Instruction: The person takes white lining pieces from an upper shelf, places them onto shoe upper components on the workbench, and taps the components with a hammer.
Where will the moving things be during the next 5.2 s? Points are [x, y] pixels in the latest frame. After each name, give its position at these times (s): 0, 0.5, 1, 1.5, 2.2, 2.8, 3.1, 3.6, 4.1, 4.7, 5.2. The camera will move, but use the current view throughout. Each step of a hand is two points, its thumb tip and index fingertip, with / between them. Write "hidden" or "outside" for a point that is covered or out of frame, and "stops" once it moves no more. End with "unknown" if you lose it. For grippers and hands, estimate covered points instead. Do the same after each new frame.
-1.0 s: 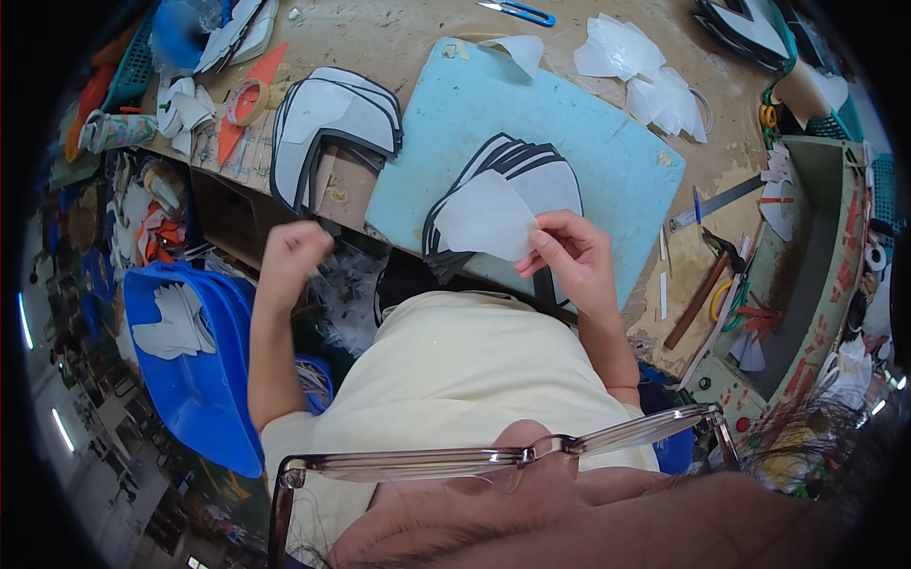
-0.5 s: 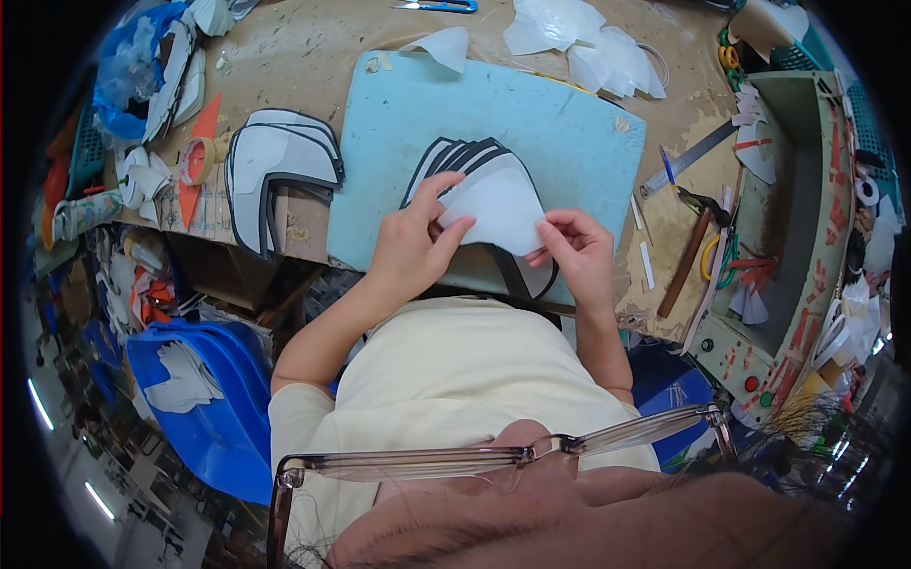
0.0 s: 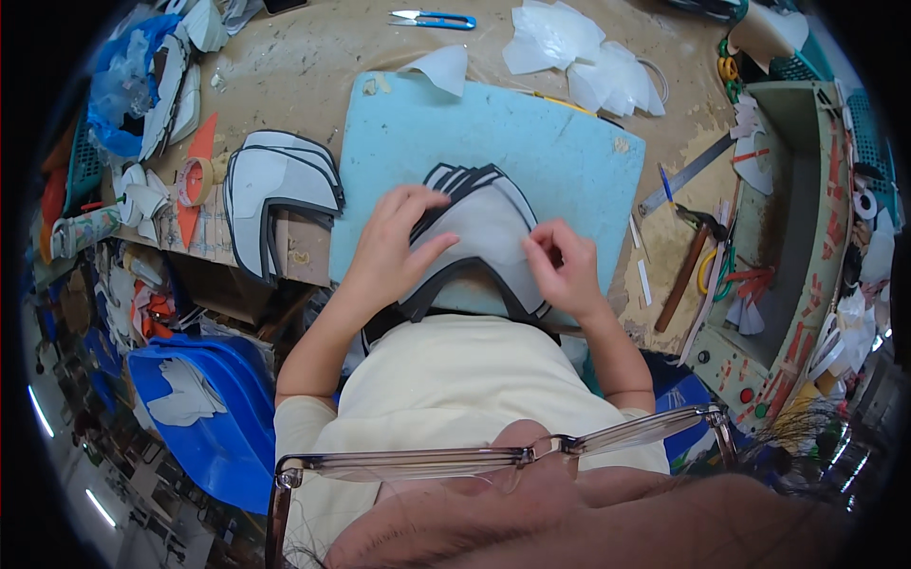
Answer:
white translucent lining piece: [481, 228] [287, 187] [282, 186] [282, 186] hidden hidden hidden hidden hidden hidden hidden
grey shoe upper with black edge: [481, 230] [282, 192] [276, 192] [276, 192] hidden hidden hidden hidden hidden hidden hidden
white translucent lining piece: [440, 68] [435, 80] [496, 222] [478, 232] [264, 188] stops
grey shoe upper with black edge: hidden [495, 233] [495, 233] [476, 240] [258, 201] stops
bunch of white lining pieces: [552, 38] [552, 38] [552, 38] [552, 38] [471, 27] [526, 89] [621, 131] [636, 190] stops
curled white lining piece: hidden hidden hidden hidden hidden [406, 64] [348, 54] [465, 79] [467, 74] [385, 104] [385, 104]
white translucent lining piece: hidden hidden hidden hidden hidden hidden hidden [501, 82] [565, 102] [539, 163] [526, 149]
left hand: [439, 221]/[434, 190] [317, 187]/[283, 152] [469, 224]/[462, 180] [413, 234]/[407, 216] [491, 88]/[478, 67] [344, 50]/[357, 53] [279, 65]/[292, 62] [426, 82]/[437, 77] [422, 66]/[423, 66] [543, 148]/[545, 124] [208, 247]/[216, 236]
right hand: [525, 236]/[533, 236] [447, 84]/[451, 74] [519, 216]/[529, 222] [519, 217]/[532, 221] [536, 32]/[532, 38] [611, 92]/[608, 102] [650, 123]/[657, 118] [484, 162]/[489, 123] [604, 90]/[596, 93] [556, 144]/[547, 136] [582, 149]/[568, 155]

